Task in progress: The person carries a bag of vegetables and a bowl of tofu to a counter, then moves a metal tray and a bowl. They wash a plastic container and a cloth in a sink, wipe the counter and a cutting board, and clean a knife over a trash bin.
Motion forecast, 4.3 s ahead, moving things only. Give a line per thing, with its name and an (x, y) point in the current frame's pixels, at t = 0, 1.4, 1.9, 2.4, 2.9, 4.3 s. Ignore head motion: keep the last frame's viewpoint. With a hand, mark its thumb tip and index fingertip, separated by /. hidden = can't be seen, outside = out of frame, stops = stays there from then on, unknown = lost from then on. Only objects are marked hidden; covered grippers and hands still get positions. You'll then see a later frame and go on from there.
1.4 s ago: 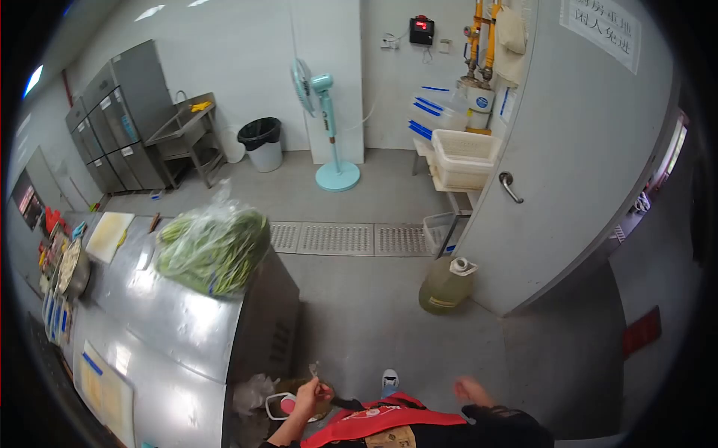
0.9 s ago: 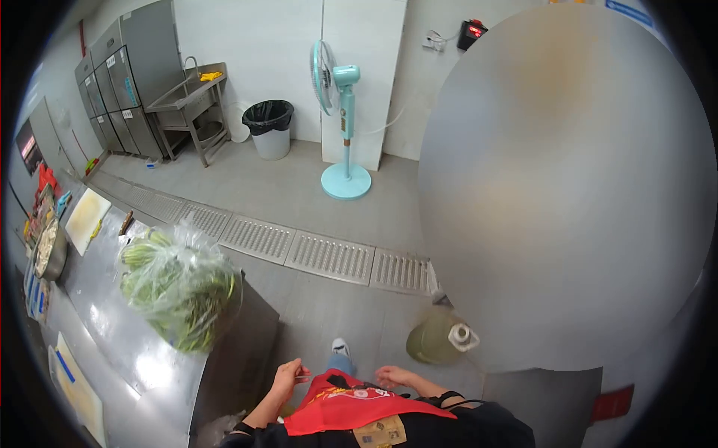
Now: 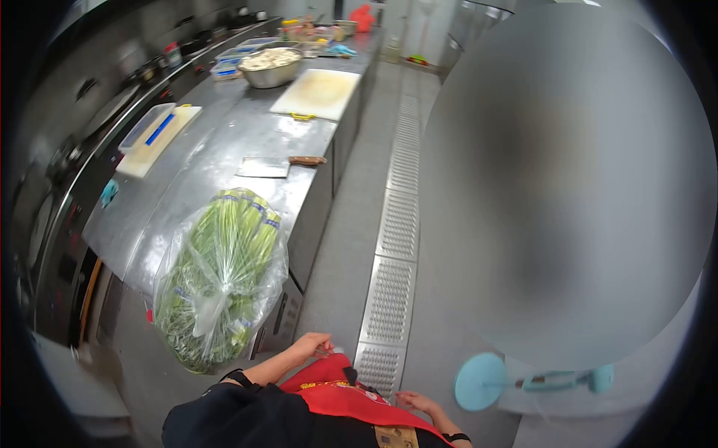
left hand: (330, 336)/(327, 348) (282, 154)/(281, 164) (381, 129)/(380, 137) (395, 111)/(391, 118) (409, 102)/(408, 103) (434, 117)/(433, 121)
right hand: (402, 395)/(397, 394) (401, 202)/(400, 206) (478, 196)/(476, 197) (532, 157)/(531, 157) (554, 163)/(554, 165) (585, 205)/(585, 211)

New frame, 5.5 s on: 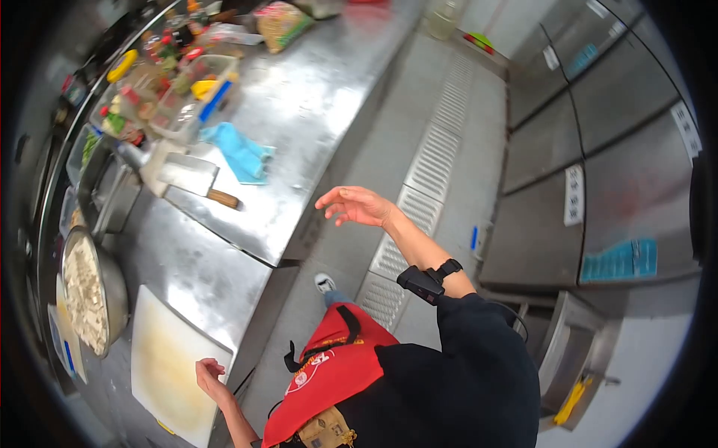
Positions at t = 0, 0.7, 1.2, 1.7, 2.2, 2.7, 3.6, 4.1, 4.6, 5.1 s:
steel bowl of tofu cubes: (92, 291) (92, 291) (118, 307) (122, 304) (122, 320) (117, 354) (86, 356) stops
left hand: (200, 359)/(216, 359) (239, 368)/(247, 364) (169, 301)/(174, 292) (169, 273)/(175, 265) (167, 295)/(174, 286) (260, 447)/(258, 444) (345, 350)/(345, 341) (352, 343)/(351, 335) (356, 356)/(346, 348) (325, 395)/(318, 381)
right hand: (350, 193)/(335, 203) (279, 174)/(267, 187) (227, 188)/(223, 198) (237, 178)/(235, 183) (220, 187)/(219, 194) (144, 277)/(144, 279) (153, 289)/(160, 290) (166, 323)/(174, 323) (127, 418)/(129, 412) (200, 358)/(201, 356)

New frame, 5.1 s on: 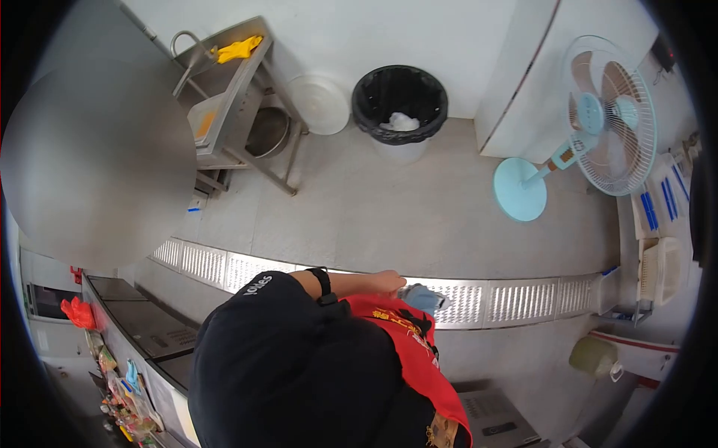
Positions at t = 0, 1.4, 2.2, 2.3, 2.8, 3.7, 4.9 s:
white plastic basket: (660, 270) (660, 270) (660, 270) (660, 270) (660, 270) (656, 225) (606, 225)
left hand: (405, 283)/(393, 295) (568, 244)/(564, 243) (531, 361)/(527, 358) (535, 358)/(530, 356) (552, 307)/(545, 308) (583, 214)/(567, 209) (528, 194)/(528, 194)
right hand: (450, 394)/(446, 394) (550, 336)/(553, 324) (425, 424)/(426, 421) (420, 420)/(421, 418) (450, 423)/(450, 421) (495, 417)/(494, 415) (575, 269)/(568, 261)

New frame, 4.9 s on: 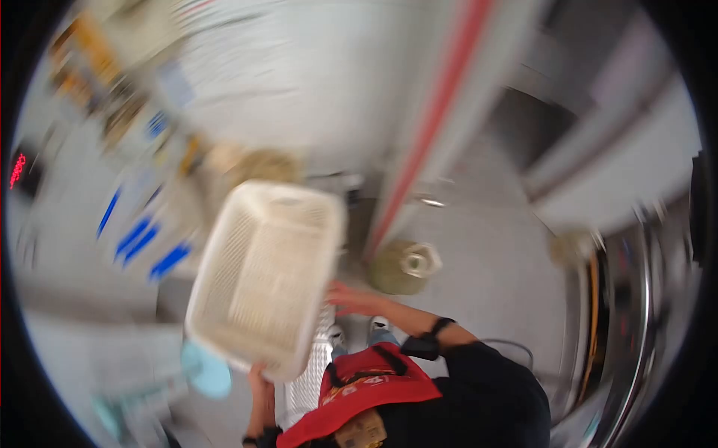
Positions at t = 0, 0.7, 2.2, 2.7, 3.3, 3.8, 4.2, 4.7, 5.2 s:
steel bowl of tofu cubes: (575, 400) (575, 400) (625, 308) (624, 309) (637, 264) (640, 256) stops
white plastic basket: (267, 278) hidden hidden hidden (254, 328) stops
left hand: (263, 370)/(261, 359) (379, 280)/(380, 284) (627, 242)/(625, 246) (635, 259)/(633, 263) (631, 227)/(629, 233) (633, 221)/(631, 225) (612, 224)/(611, 224) (616, 311)/(617, 316) (600, 370)/(592, 379)
right hand: (331, 300)/(322, 288) (509, 270)/(496, 273) (629, 297)/(627, 297) (628, 287)/(626, 288) (628, 266)/(625, 269) (632, 244)/(629, 250) (617, 250)/(614, 251) (547, 297)/(542, 299) (509, 360)/(506, 362)

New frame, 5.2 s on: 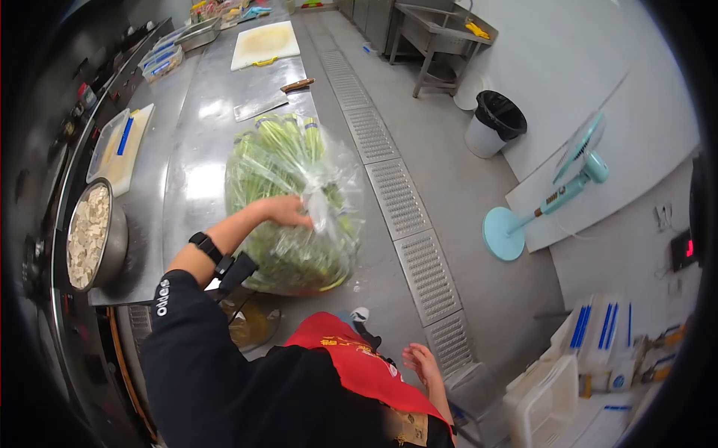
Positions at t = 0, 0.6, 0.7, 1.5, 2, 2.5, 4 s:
plastic bag of green vegetables: (292, 207) (292, 188) (300, 185) (379, 21) stops
left hand: (314, 220)/(313, 201) (286, 244)/(284, 226) (288, 237)/(283, 224) (393, 66)/(391, 73) (345, 87)/(346, 91) (358, 24)/(359, 27) (377, 5)/(376, 8)
right hand: (415, 350)/(412, 345) (478, 240)/(473, 241) (477, 215)/(472, 217) (465, 150)/(464, 153) (446, 61)/(444, 65) (442, 12)/(441, 13) (472, 22)/(470, 25)

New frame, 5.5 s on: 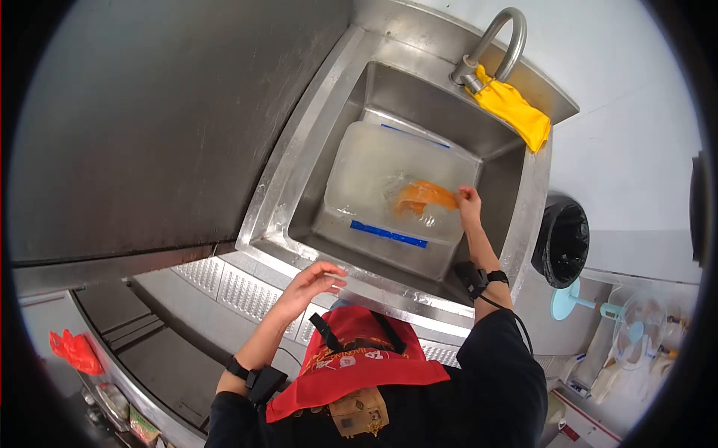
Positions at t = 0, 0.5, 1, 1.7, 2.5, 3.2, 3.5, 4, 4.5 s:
orange cloth: (424, 197) (407, 204) (394, 208) (404, 225) (424, 215) (414, 237) (389, 215) (234, 303) (233, 347)
clear plastic container with blue clips: (402, 185) (402, 185) (402, 185) (402, 185) (402, 185) (402, 185) (402, 185) (405, 190) (413, 206)
left hand: (332, 279)/(340, 273) (388, 189)/(399, 202) (380, 189)/(385, 193) (394, 194)/(400, 205) (432, 226)/(432, 232) (410, 250)/(402, 251) (386, 230)/(377, 230) (249, 314)/(245, 315) (242, 350)/(241, 353)
right hand: (451, 194)/(454, 188) (405, 211)/(409, 204) (409, 201)/(417, 201) (416, 215)/(406, 211) (418, 196)/(421, 166) (417, 199)/(416, 217) (443, 204)/(443, 202) (463, 216)/(463, 216) (462, 253)/(466, 253)

